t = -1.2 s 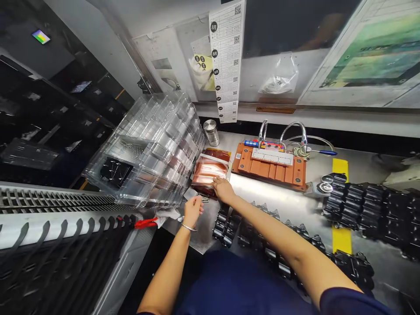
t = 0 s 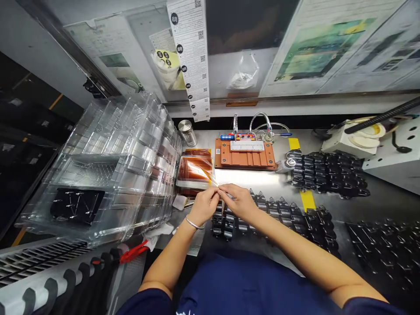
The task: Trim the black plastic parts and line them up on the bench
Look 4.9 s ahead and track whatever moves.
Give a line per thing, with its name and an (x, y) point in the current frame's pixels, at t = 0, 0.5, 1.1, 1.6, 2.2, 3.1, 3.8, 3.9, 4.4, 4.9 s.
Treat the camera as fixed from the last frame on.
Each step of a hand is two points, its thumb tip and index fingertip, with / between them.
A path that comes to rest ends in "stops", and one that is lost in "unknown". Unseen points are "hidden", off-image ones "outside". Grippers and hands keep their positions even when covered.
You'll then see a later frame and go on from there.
black plastic part: (328, 231) (328, 231) (328, 231) (328, 231) (328, 231) (328, 231) (328, 231) (328, 231) (319, 235) (280, 193)
amber film strip: (208, 179) (233, 191) (308, 175) (306, 177) (278, 175) (250, 148) stops
blue-handled valve lever: (285, 135) (285, 135) (285, 135) (288, 139) (292, 144) (287, 140) stops
left hand: (219, 195)/(224, 193) (228, 201)/(227, 204) (204, 167)/(202, 166) unknown
right hand: (219, 192)/(214, 190) (252, 202)/(253, 206) (315, 185)/(306, 185) (323, 179)/(312, 179) (301, 178)/(294, 180) (264, 151)/(267, 154) (262, 151)/(267, 155) (264, 153)/(267, 158) (314, 228)/(321, 227) unknown

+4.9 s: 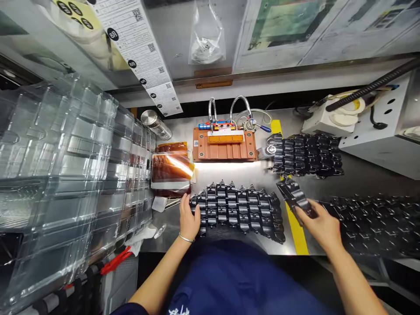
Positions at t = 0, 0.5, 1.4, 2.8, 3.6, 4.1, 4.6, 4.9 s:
black plastic part: (260, 177) (227, 147) (227, 139) (219, 188) (5, 204) (15, 202) stops
left hand: (197, 204)/(191, 193) (221, 155)/(224, 149) (219, 148)/(222, 145) (193, 215)/(203, 209) (14, 229)/outside (176, 191)/(177, 176) (177, 188)/(180, 184) (177, 192)/(167, 180)

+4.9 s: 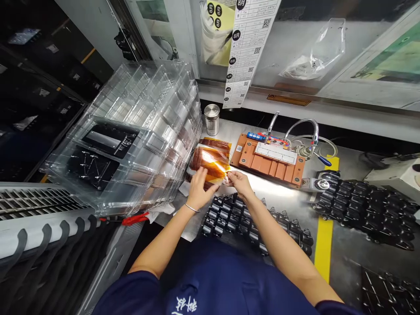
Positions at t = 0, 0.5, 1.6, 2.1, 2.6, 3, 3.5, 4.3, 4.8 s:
black plastic part: (306, 248) (306, 248) (306, 248) (306, 248) (306, 248) (306, 248) (306, 248) (306, 248) (325, 235)
amber film strip: (213, 168) (225, 169) (239, 195) (281, 188) (287, 157) (278, 155) stops
left hand: (215, 185)/(208, 170) (220, 180)/(219, 179) (240, 205)/(233, 211) (196, 166)/(195, 163) (275, 150)/(269, 165) (261, 150)/(255, 153) (259, 149)/(255, 150) (251, 153)/(246, 158) (250, 170)/(245, 173)
right hand: (222, 170)/(224, 177) (243, 172)/(243, 174) (245, 202)/(246, 207) (308, 201)/(302, 200) (308, 166)/(307, 168) (295, 165)/(298, 167) (294, 164)/(297, 166) (317, 222)/(322, 225) (327, 240)/(335, 237)

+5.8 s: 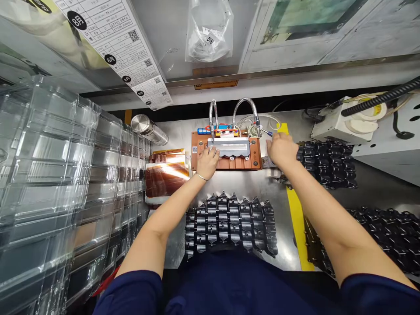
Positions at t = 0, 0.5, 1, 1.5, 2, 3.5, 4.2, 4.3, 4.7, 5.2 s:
black plastic part: outside outside outside outside outside (6, 233) outside outside outside outside
black plastic part: (230, 148) (230, 148) (229, 151) (229, 198) (225, 246) (10, 157) stops
left hand: (219, 159)/(220, 153) (214, 154)/(206, 148) (213, 160)/(205, 153) (216, 211)/(211, 201) (197, 268)/(203, 276) outside unknown
right hand: (263, 142)/(266, 141) (252, 141)/(256, 140) (244, 162)/(248, 151) (246, 199)/(248, 183) (252, 228)/(253, 211) (172, 241)/(171, 234) (176, 241)/(174, 235) (175, 239)/(173, 235) (163, 212)/(158, 200) (157, 232)/(154, 225)

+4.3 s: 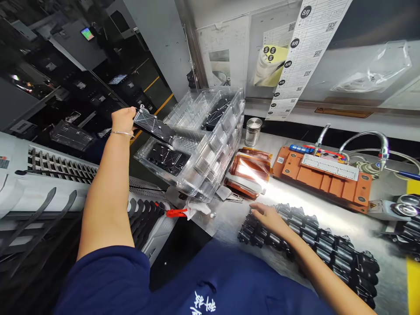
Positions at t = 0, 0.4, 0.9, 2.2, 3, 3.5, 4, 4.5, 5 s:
black plastic part: (154, 127) (182, 140) stops
amber film strip: hidden hidden (251, 174) (332, 201) (401, 225) (378, 198) (336, 168) stops
blue-handled valve lever: (410, 176) (410, 176) (410, 176) (410, 176) outside (408, 183) stops
left hand: (139, 98)/(143, 112) (169, 130)/(165, 122) (239, 173)/(238, 178) (258, 176)/(258, 179) outside (418, 191)/(393, 197) (311, 164)/(307, 165) (307, 163)/(303, 164) (305, 163)/(304, 163)
right hand: (253, 210)/(248, 208) (244, 189)/(242, 178) (245, 194)/(241, 191) (361, 215)/(355, 221) outside/(413, 232) outside (363, 182)/(366, 184) stops

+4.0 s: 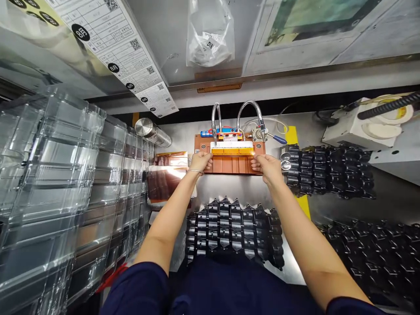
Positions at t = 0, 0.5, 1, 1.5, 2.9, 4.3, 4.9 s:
black plastic part: (276, 238) (276, 238) (276, 238) (276, 238) (232, 153) (67, 285) outside
left hand: (214, 154)/(211, 157) (212, 153)/(209, 156) (211, 153)/(209, 156) (212, 153)/(208, 156) (219, 161)/(222, 156) outside outside
right hand: (253, 157)/(255, 158) (251, 155)/(254, 157) (252, 155)/(255, 157) (259, 163)/(262, 168) (281, 142)/(283, 139) (217, 279)/(213, 247) outside/(124, 300)

